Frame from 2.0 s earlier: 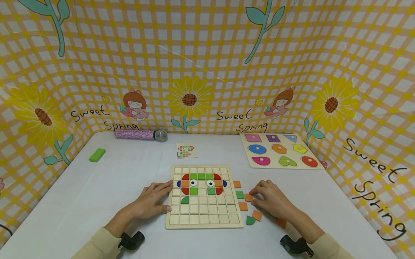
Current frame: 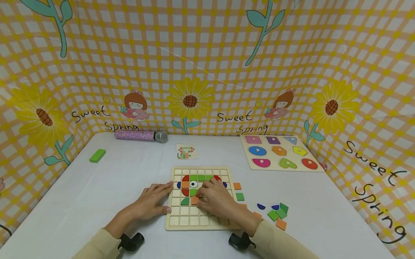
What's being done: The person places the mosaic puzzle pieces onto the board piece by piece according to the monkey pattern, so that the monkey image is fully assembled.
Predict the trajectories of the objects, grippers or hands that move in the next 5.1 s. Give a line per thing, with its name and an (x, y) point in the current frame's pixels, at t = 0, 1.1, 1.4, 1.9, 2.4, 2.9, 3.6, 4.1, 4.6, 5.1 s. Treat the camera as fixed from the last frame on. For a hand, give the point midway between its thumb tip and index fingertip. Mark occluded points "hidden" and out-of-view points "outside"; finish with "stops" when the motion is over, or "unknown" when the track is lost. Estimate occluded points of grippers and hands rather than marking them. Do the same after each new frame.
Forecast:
orange square tile: (237, 186) (237, 186) (237, 186) (237, 186) (237, 186) (237, 186) (235, 186) (222, 194) (207, 199) (203, 200)
right hand: (208, 200) (222, 192) (236, 188) (247, 185) (250, 185) (250, 185) (248, 187) (235, 194) (221, 199) (216, 200)

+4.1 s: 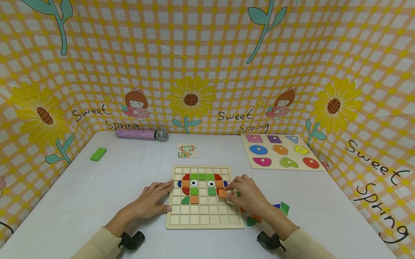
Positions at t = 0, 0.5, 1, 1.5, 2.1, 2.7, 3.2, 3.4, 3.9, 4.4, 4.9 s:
orange square tile: (222, 194) (208, 199) (203, 199) stops
light green square tile: (274, 214) (274, 214) (274, 214) (274, 214) (274, 214) (274, 214) (274, 214) (275, 215) (273, 213) (241, 208) (204, 205)
right hand: (236, 193) (221, 198) (217, 199) (218, 198) (241, 194) (273, 209) (280, 216) (282, 215) (281, 212) (250, 207) (215, 204)

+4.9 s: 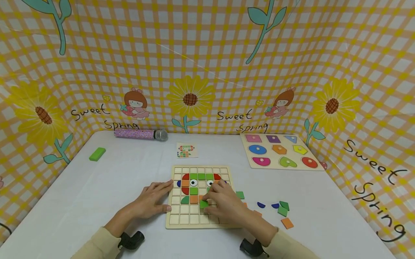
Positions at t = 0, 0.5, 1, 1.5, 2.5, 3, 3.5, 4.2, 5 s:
light green square tile: (204, 204) (186, 208) stops
right hand: (214, 204) (198, 207) (195, 207) (197, 207) (216, 202) (242, 201) (257, 202) (253, 195) (248, 194)

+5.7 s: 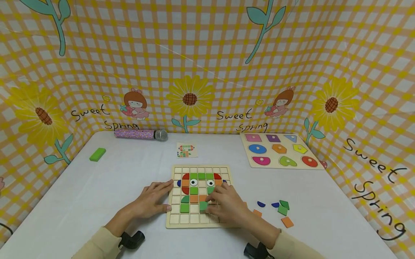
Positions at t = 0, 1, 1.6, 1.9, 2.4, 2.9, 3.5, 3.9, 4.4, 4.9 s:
green square tile: (204, 206) (194, 208) stops
orange square tile: (243, 206) (243, 206) (243, 206) (243, 206) (243, 206) (243, 206) (241, 204) (226, 204) (208, 205) (204, 207)
right hand: (217, 205) (207, 207) (223, 204) (240, 203) (255, 205) (256, 206) (253, 203) (238, 204) (222, 204) (218, 206)

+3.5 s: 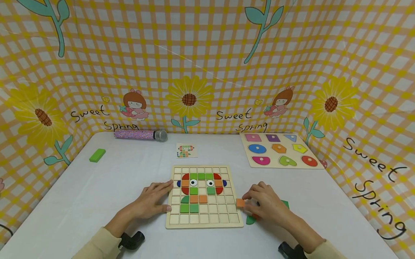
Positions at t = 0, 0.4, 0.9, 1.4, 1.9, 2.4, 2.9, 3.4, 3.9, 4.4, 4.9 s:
orange square tile: (241, 204) (225, 204) (207, 205) (203, 207) stops
right hand: (253, 203) (237, 203) (221, 204) (217, 206) (217, 207) (218, 206) (236, 203) (262, 202) (263, 216) (267, 227) (259, 219)

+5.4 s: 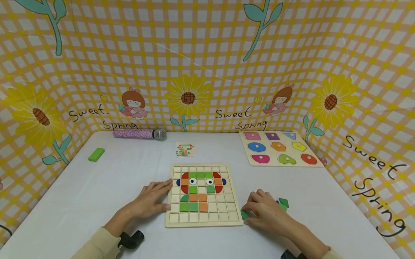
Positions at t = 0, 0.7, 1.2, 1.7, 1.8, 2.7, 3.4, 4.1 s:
green quarter-circle tile: (245, 214) (233, 209) (216, 206) stops
right hand: (253, 215) (241, 207) (224, 205) (221, 205) (221, 205) (241, 202) (266, 210) (265, 209)

